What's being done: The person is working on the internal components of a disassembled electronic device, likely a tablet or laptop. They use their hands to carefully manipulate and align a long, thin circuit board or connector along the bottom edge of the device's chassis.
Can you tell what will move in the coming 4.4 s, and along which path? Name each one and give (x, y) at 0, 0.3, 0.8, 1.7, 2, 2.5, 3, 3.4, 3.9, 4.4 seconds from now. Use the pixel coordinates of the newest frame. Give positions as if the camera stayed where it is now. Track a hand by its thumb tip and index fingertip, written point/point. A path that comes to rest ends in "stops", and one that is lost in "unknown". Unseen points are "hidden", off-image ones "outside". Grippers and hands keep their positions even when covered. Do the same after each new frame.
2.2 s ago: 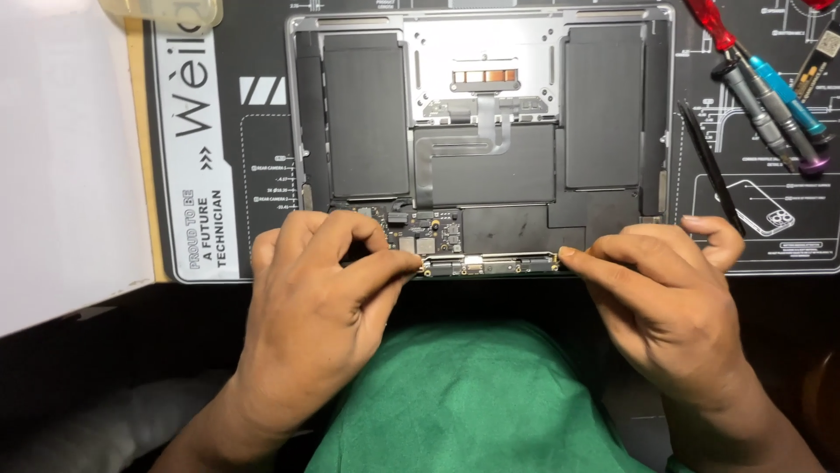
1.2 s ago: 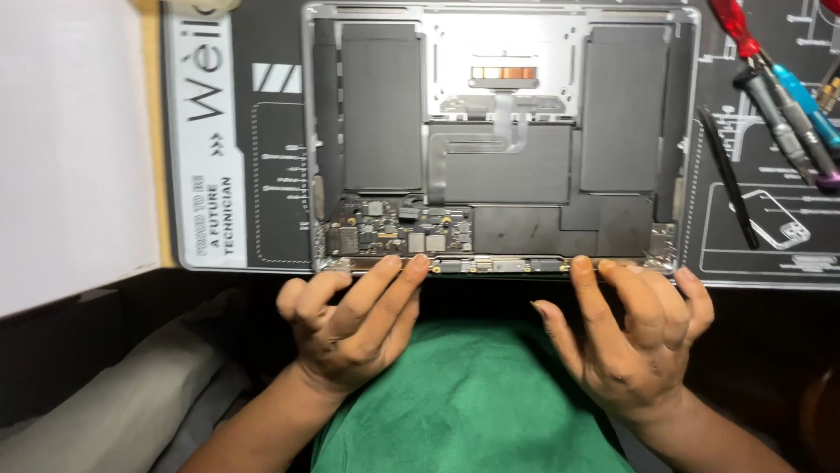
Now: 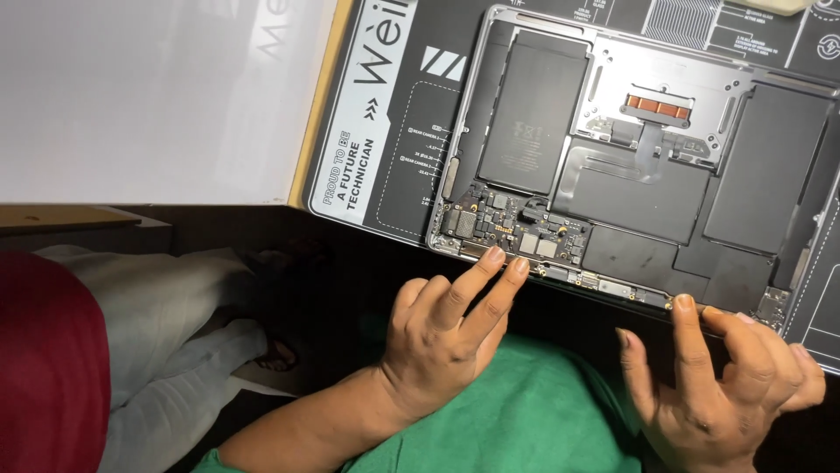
left hand: (499, 285)/(523, 266) (510, 296)/(523, 268) (510, 289)/(519, 265) (521, 295)/(514, 265) (528, 297)/(524, 264) (526, 280)/(533, 260) (523, 274)/(532, 260) (533, 301)/(529, 264) (531, 301)/(528, 264) (524, 301)/(527, 265)
right hand: (625, 334)/(680, 297) (623, 336)/(683, 301) (643, 342)/(693, 325) (658, 329)/(692, 305) (651, 331)/(691, 305) (641, 331)/(691, 303) (634, 329)/(684, 305) stops

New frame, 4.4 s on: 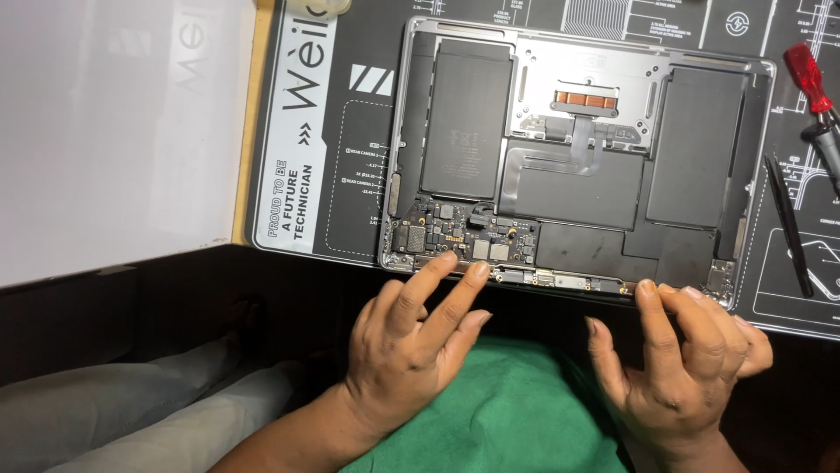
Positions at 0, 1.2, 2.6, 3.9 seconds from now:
long thin antenna bar with gold contacts: (560, 273) (560, 277) (517, 287) (551, 294)
left hand: (485, 306)/(480, 271) (449, 284)/(483, 270) (427, 284)/(431, 273) (459, 289)/(462, 274)
right hand: (593, 321)/(642, 287) (598, 315)/(640, 290) (478, 266)/(472, 278) (487, 349)/(514, 311)

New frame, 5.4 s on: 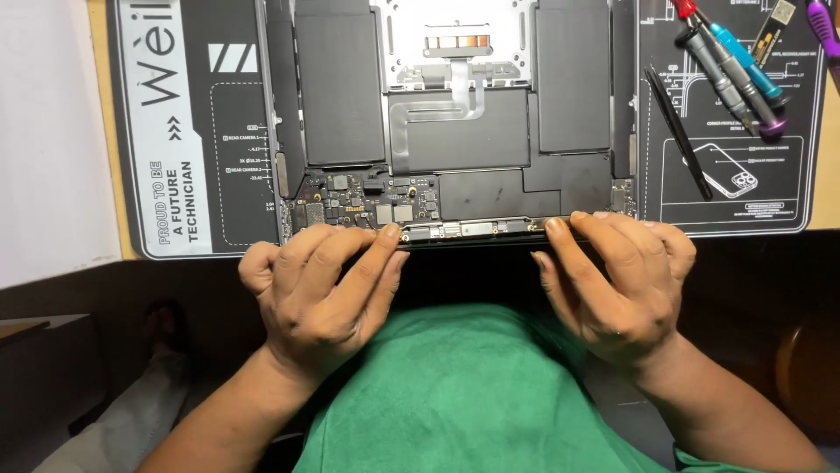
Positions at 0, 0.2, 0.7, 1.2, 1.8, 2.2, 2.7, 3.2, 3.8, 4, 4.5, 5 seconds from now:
long thin antenna bar with gold contacts: (470, 223) (470, 223) (478, 223) (473, 226) (475, 222) (473, 224) (477, 232) (468, 245) stops
narrow display circuit board with flex cables: (470, 230) (470, 230) (478, 229) (474, 242) (472, 234) (473, 240) (467, 229) (461, 216) stops
left hand: (395, 243)/(396, 230) (397, 234)/(394, 231) (456, 230)/(452, 223) (435, 237)/(453, 237) (433, 227)/(448, 232) (439, 228)/(450, 236) (434, 244)/(444, 246) (375, 228)/(397, 239) (379, 233)/(390, 244) (378, 236)/(389, 245) (378, 240)/(389, 248) (385, 234)/(391, 237)
right hand: (543, 250)/(552, 225) (550, 240)/(552, 222) (555, 229)/(556, 210) (557, 235)/(558, 220) (558, 227)/(556, 220) (565, 221)/(547, 226) (565, 221)/(553, 227) (558, 236)/(548, 239) (558, 236)/(551, 238) (561, 235)/(552, 239) stops

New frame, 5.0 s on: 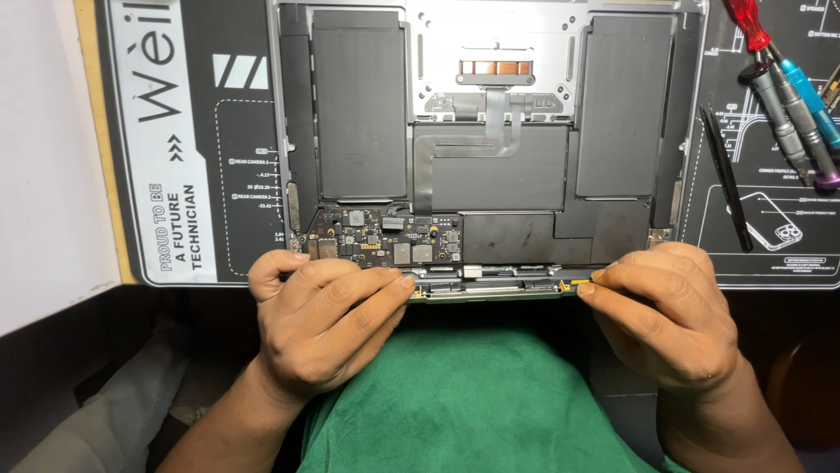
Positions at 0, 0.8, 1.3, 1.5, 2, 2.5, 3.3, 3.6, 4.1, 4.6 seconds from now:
long thin antenna bar with gold contacts: (493, 294) (490, 297) (491, 298) (493, 295) (494, 295) (493, 291) (491, 302) (491, 306) (490, 373) (492, 384)
left hand: (404, 283)/(409, 286) (375, 304)/(394, 313) (381, 302)/(398, 311) (382, 298)/(400, 308) (382, 305)/(401, 305) (390, 295)/(399, 302) (383, 306)/(398, 315) (384, 316)/(398, 320) (408, 365)/(411, 363) (414, 370)/(417, 369)
right hand: (589, 282)/(586, 291) (588, 285)/(589, 297) (591, 287)/(591, 297) (591, 288)/(592, 296) (592, 288)/(594, 294) (594, 287)/(595, 292) (594, 294)/(594, 302) (591, 301)/(590, 306) (563, 384)/(541, 370) (551, 395)/(532, 392)

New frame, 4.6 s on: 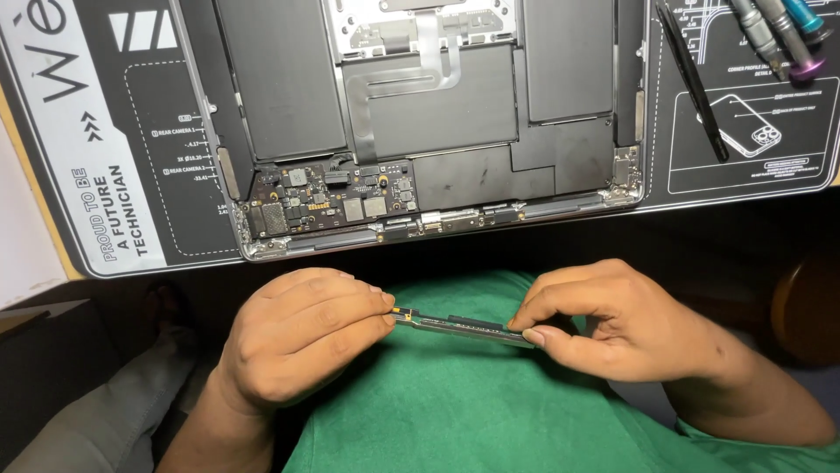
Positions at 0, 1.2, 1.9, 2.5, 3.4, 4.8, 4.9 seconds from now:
long thin antenna bar with gold contacts: (466, 330) (468, 323) (467, 316) (469, 241) (450, 223) (461, 207) (466, 211)
left hand: (379, 323)/(385, 323) (377, 309)/(388, 306) (371, 310)/(381, 309) (374, 258)/(363, 250) (308, 235)/(328, 219) (422, 223)/(418, 225) (427, 225)/(421, 233)
right hand: (530, 334)/(513, 334) (523, 312)/(516, 336) (537, 351)/(526, 314) (570, 237)/(567, 241) (552, 205)/(549, 215) (571, 206)/(552, 197) (571, 205)/(551, 201)

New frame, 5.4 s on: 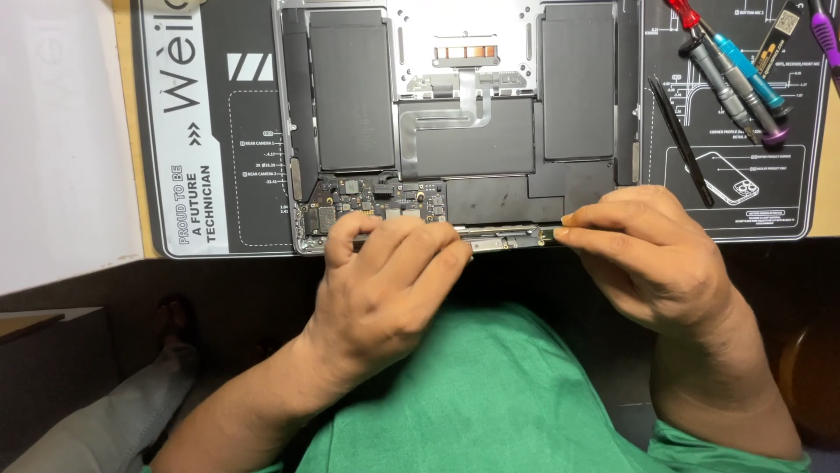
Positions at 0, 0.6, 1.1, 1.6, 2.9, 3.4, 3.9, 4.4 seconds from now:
narrow display circuit board with flex cables: (484, 244) (476, 259) (476, 250) (478, 253) stops
left hand: (447, 242)/(459, 249) (446, 260)/(458, 267) (446, 266)/(457, 282) (416, 193)/(422, 230) (423, 186)/(437, 220) (421, 179)/(424, 219) (427, 182)/(427, 217) (429, 176)/(433, 215)
right hand: (577, 240)/(562, 236) (577, 246)/(558, 247) (583, 246)/(560, 246) (587, 251)/(564, 252) stops

